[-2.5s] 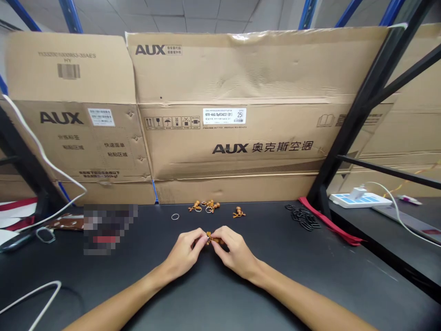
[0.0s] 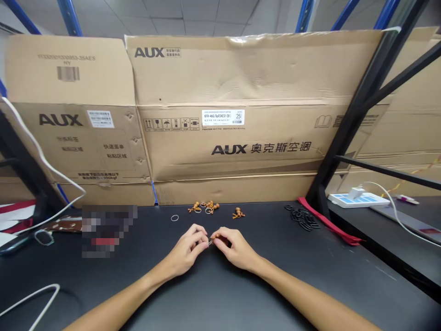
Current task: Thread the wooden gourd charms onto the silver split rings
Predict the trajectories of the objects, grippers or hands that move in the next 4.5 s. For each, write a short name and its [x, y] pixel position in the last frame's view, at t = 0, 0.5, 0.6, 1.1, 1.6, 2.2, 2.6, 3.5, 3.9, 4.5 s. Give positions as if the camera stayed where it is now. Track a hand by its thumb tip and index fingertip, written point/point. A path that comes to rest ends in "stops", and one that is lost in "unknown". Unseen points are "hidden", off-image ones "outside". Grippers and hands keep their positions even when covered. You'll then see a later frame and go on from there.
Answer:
wooden gourd charm: [215, 240] [216, 245] [216, 243] [217, 243] [216, 244] [216, 242] [210, 239] [213, 215] stops
silver split ring: [209, 242] [209, 242] [209, 240] [208, 240] [209, 241] [209, 243] [203, 239] [208, 213] stops
left hand: [208, 242]/[207, 250] [210, 248]/[210, 254] [208, 245]/[210, 251] [207, 244]/[209, 251] [207, 245]/[210, 251] [206, 244]/[209, 250] [205, 243]/[205, 245] [206, 249]/[208, 233] stops

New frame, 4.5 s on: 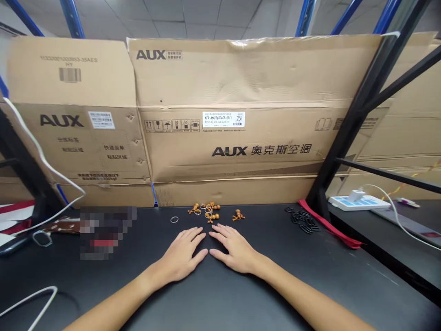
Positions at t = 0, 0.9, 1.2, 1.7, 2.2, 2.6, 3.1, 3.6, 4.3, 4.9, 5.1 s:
wooden gourd charm: [238, 215] [217, 245] [212, 243] [212, 243] [213, 244] [211, 243] [210, 243] [210, 242] [211, 241] [211, 244] [211, 245]
silver split ring: [174, 220] [205, 241] [203, 242] [203, 242] [202, 242] [205, 241] [207, 242] [207, 242] [208, 242] [207, 246] [207, 246]
left hand: [205, 252]/[208, 236] [202, 248]/[210, 243] [200, 244]/[206, 247] [200, 244]/[203, 247] [200, 242]/[202, 248] [202, 241]/[203, 246] [205, 239]/[204, 249] [205, 240]/[205, 249] [206, 239]/[205, 251] [206, 241]/[205, 255] [205, 239]/[202, 252]
right hand: [212, 253]/[209, 234] [223, 251]/[208, 238] [227, 246]/[208, 234] [219, 243]/[209, 240] [217, 245]/[210, 242] [215, 247]/[213, 245] [214, 245]/[210, 244] [215, 244]/[211, 244] [218, 242]/[212, 243] [216, 246]/[210, 247] [218, 245]/[210, 244]

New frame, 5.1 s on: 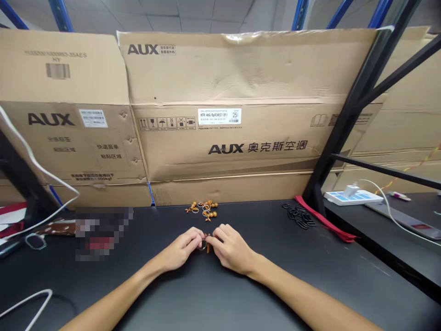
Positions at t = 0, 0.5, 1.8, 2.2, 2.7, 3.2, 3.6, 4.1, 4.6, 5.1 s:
wooden gourd charm: [208, 244] [208, 252] [213, 247] [210, 245] [214, 241] [218, 249] [207, 236] [199, 211] stops
silver split ring: [204, 245] [204, 242] [209, 245] [208, 245] [208, 243] [215, 261] [207, 247] hidden hidden hidden
left hand: [202, 237]/[200, 250] [201, 236]/[201, 247] [206, 245]/[207, 253] [208, 250]/[210, 252] [203, 251]/[211, 253] [207, 259]/[214, 267] [205, 252]/[203, 254] [199, 245]/[201, 229] stops
right hand: [215, 243]/[208, 242] [210, 256]/[208, 257] [211, 243]/[211, 248] [210, 243]/[211, 249] [211, 234]/[215, 242] [210, 236]/[217, 244] [213, 236]/[219, 240] [211, 250]/[207, 229] unknown

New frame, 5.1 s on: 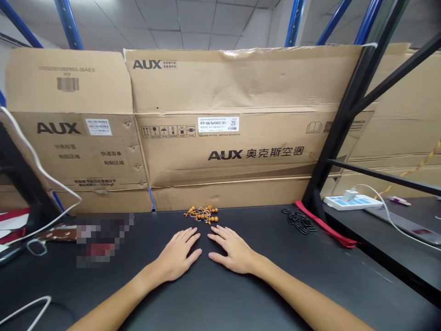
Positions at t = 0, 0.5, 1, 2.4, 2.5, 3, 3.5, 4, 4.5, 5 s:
wooden gourd charm: [213, 220] [213, 220] [211, 220] [211, 238] [213, 240] [211, 241] [213, 245] stops
wooden gourd charm with ring: [192, 212] [192, 212] [191, 212] [196, 227] stops
left hand: [200, 251]/[202, 235] [200, 251]/[202, 235] [205, 236]/[203, 218] [205, 245]/[209, 242] [204, 245]/[209, 242] [203, 242]/[206, 243] [203, 240]/[205, 244] [211, 251]/[217, 239] [211, 252]/[209, 249] [211, 252]/[212, 244]

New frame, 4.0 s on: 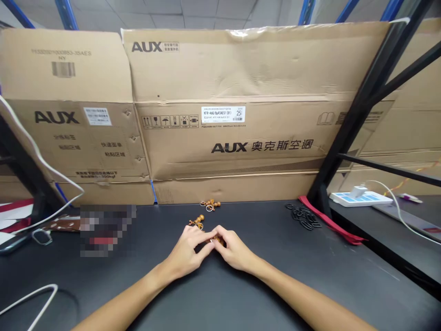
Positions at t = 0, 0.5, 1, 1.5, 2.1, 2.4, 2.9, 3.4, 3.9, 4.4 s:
wooden gourd charm: [218, 239] [217, 239] [216, 239] [216, 241] [215, 241] [209, 238] [215, 239] [208, 239] stops
left hand: [213, 244]/[219, 233] [213, 245]/[211, 242] [213, 245]/[214, 238] [213, 245]/[211, 239] [212, 242]/[211, 235] stops
right hand: [212, 239]/[212, 243] [211, 240]/[213, 241] [212, 240]/[215, 239] [215, 243]/[214, 244] [214, 248]/[214, 242] [212, 240]/[213, 246] [212, 237]/[213, 246] [215, 239]/[212, 245] stops

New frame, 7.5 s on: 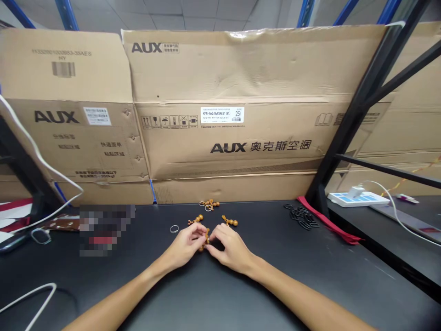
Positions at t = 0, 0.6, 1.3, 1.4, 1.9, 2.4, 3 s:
left hand: [208, 237]/[208, 234] [209, 239]/[205, 242] [210, 240]/[203, 249] [208, 240]/[202, 248] [207, 242]/[209, 250] [205, 239]/[209, 242] [207, 240]/[210, 247]

